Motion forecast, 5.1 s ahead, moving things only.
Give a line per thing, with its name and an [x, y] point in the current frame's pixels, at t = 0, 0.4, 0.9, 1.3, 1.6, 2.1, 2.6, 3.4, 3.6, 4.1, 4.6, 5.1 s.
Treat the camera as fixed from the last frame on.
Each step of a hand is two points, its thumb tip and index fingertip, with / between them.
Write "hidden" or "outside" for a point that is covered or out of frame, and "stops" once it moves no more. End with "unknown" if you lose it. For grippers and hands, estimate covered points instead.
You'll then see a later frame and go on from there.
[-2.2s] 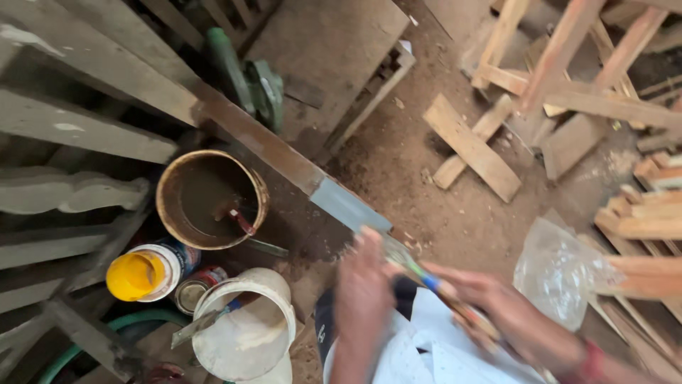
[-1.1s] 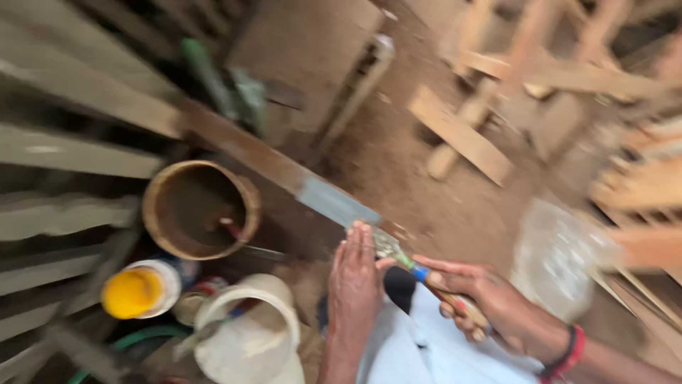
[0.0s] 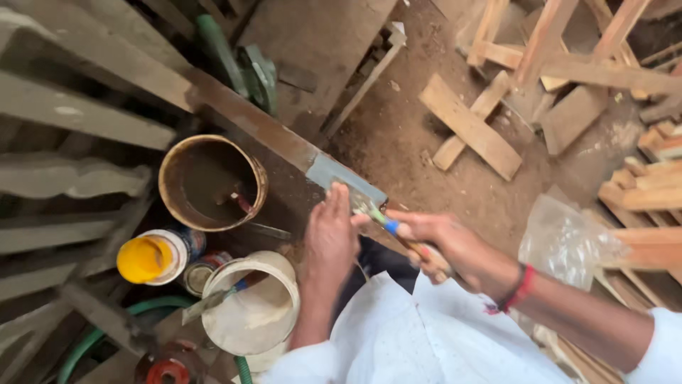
wide chisel with wooden handle and blue band: [385, 221] [439, 265] [441, 270] [419, 257] [409, 229] [404, 234] [409, 257] [367, 226] [423, 268] [425, 270] [417, 268] [398, 258]
left hand: [369, 225]/[352, 201] [401, 257]/[398, 238] [397, 257]/[387, 233] [384, 256]/[390, 242] [375, 232]/[363, 198] [375, 229]/[362, 208] [378, 243]/[372, 229] [351, 229]/[332, 205] [392, 255]/[365, 228] [385, 258]/[381, 243] [376, 258]/[365, 232] [370, 259]/[350, 227]
right hand: [409, 231]/[396, 227] [451, 263]/[433, 255] [452, 272]/[435, 260] [434, 260]/[414, 247] [425, 238]/[406, 228] [421, 241]/[401, 230] [421, 258]/[404, 244] [387, 236]/[369, 228] [435, 270]/[420, 261] [434, 272]/[413, 259] [431, 271]/[412, 260] [421, 265]/[398, 255]

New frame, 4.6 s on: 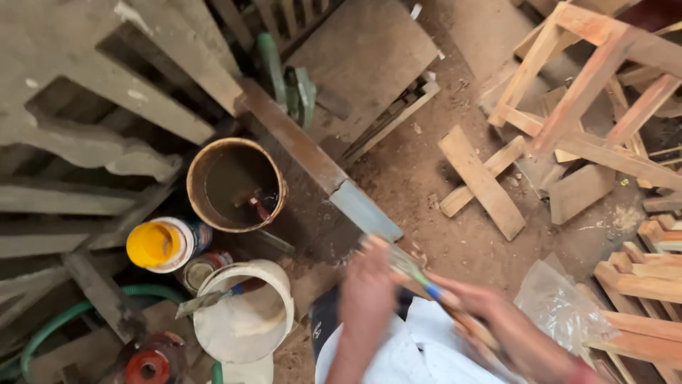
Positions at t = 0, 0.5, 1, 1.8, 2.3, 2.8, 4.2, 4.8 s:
wide chisel with wooden handle and blue band: [427, 285] [411, 272] [397, 261] [374, 273] [363, 304] [318, 267] [264, 201] [276, 191]
left hand: [388, 268]/[382, 241] [382, 267]/[370, 233] [372, 254]/[353, 226] [261, 239]/[257, 208] [240, 266]/[248, 247] [178, 214]/[211, 216] [229, 174]/[221, 156] [210, 164]/[228, 173]
right hand: [444, 289]/[424, 277] [435, 281]/[412, 268] [422, 273]/[399, 258] [420, 288]/[378, 256] [412, 316]/[366, 285] [356, 282]/[327, 262] [280, 213]/[282, 220] [306, 215]/[291, 185]

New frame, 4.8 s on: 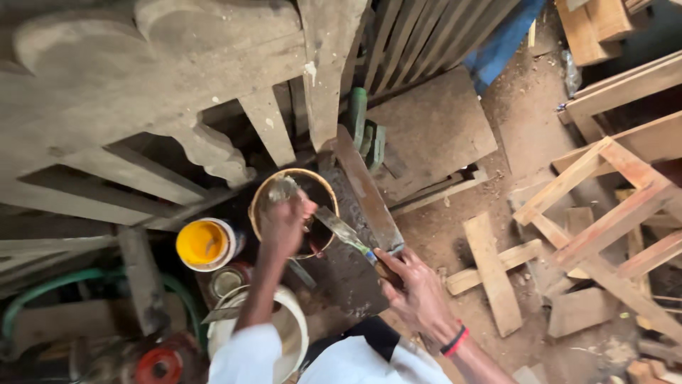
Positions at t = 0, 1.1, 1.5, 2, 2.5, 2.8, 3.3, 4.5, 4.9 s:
wide chisel with wooden handle and blue band: [365, 252] [536, 374] [546, 372] [520, 359] [538, 371] [508, 349] [501, 342] [492, 320] [495, 329]
blue-grey sharpening stone: [402, 275] [402, 275] [402, 275] [402, 275] [402, 275] [401, 276] [411, 286] hidden hidden
left hand: [303, 198]/[310, 209] [541, 332]/[540, 303] [557, 339]/[556, 292] [562, 331]/[545, 271] [527, 302]/[524, 291] [431, 313]/[460, 294] [430, 297]/[445, 296] [311, 216]/[301, 202] [316, 216]/[302, 205]
right hand: [387, 285]/[381, 252] outside/[536, 361] [502, 376]/[537, 349] outside/[529, 358] outside/[502, 351] [508, 373]/[505, 349] [501, 367]/[499, 342] [494, 343]/[492, 322] [499, 352]/[497, 335]

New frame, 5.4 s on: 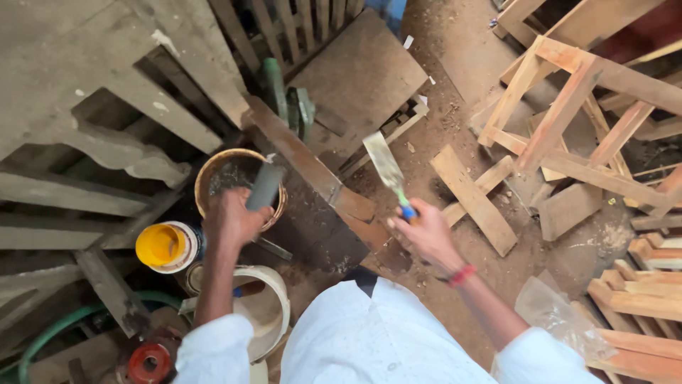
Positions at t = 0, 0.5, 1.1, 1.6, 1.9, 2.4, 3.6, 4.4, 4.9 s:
wide chisel with wooden handle and blue band: [403, 202] [374, 184] [369, 190] [427, 196] [416, 201] [394, 204] [361, 213] [363, 212] [365, 234]
blue-grey sharpening stone: [263, 192] [284, 218] [337, 228] [367, 224] [366, 226] [361, 226] [368, 233] [364, 227] [364, 227]
left hand: [269, 211]/[247, 195] [289, 240]/[269, 217] [320, 242]/[329, 211] [355, 229]/[368, 215] [351, 228]/[366, 217] [341, 226]/[361, 215] [346, 222]/[351, 220] [337, 219]/[346, 214] [318, 192]/[322, 177]
right hand: [391, 221]/[401, 217] [364, 206]/[375, 199] [359, 209]/[377, 205] [412, 204]/[423, 215] [405, 207]/[415, 219] [384, 212]/[392, 221] [353, 224]/[359, 228] [358, 221]/[364, 227] [373, 237]/[372, 247]

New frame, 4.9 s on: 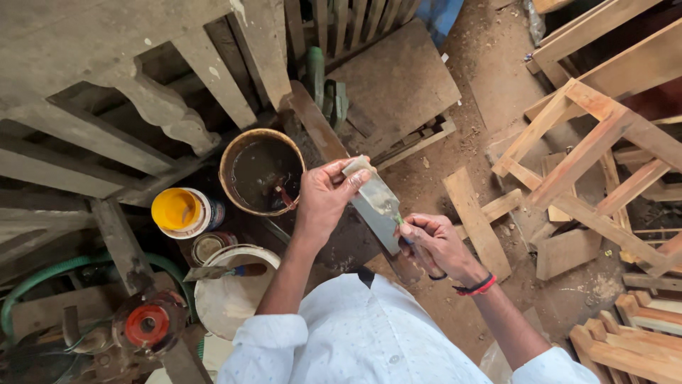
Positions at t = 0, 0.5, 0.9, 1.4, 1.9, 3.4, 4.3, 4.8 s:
wide chisel with wooden handle and blue band: [400, 223] [405, 225] [419, 229] [438, 255] [454, 256] [441, 274] [445, 281] [431, 266]
left hand: [364, 173]/[369, 159] [362, 168]/[371, 165] [292, 142]/[298, 145] [281, 150]/[281, 144] [397, 252]/[393, 220] [416, 256]/[407, 231] [421, 262]/[407, 234] [408, 252]/[396, 227]
right hand: [405, 227]/[400, 238] [411, 231]/[403, 239] [425, 238]/[419, 246] [443, 267]/[436, 272] [459, 268]/[447, 268] [461, 277]/[442, 265] [465, 283]/[445, 274] [451, 268]/[431, 259]

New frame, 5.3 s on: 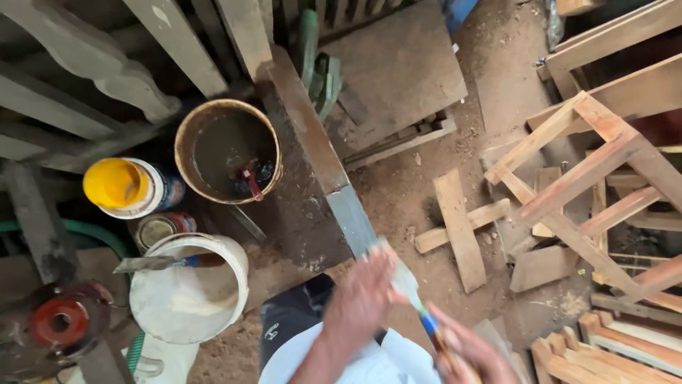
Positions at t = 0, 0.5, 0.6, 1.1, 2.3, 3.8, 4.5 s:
wide chisel with wooden handle and blue band: [422, 311] [417, 301] [431, 321] [433, 333] [411, 266] [427, 309] [398, 244]
left hand: [394, 284]/[388, 246] [393, 273]/[382, 235] [406, 293]/[393, 253] [405, 305]/[394, 266] [381, 258]/[381, 229] [391, 273]/[389, 248] [373, 236]/[371, 205]
right hand: [447, 323]/[426, 302] [444, 318]/[423, 295] [450, 325]/[430, 301] [450, 332]/[432, 313] [436, 287]/[409, 266] [439, 290]/[417, 270] [428, 262]/[406, 246]

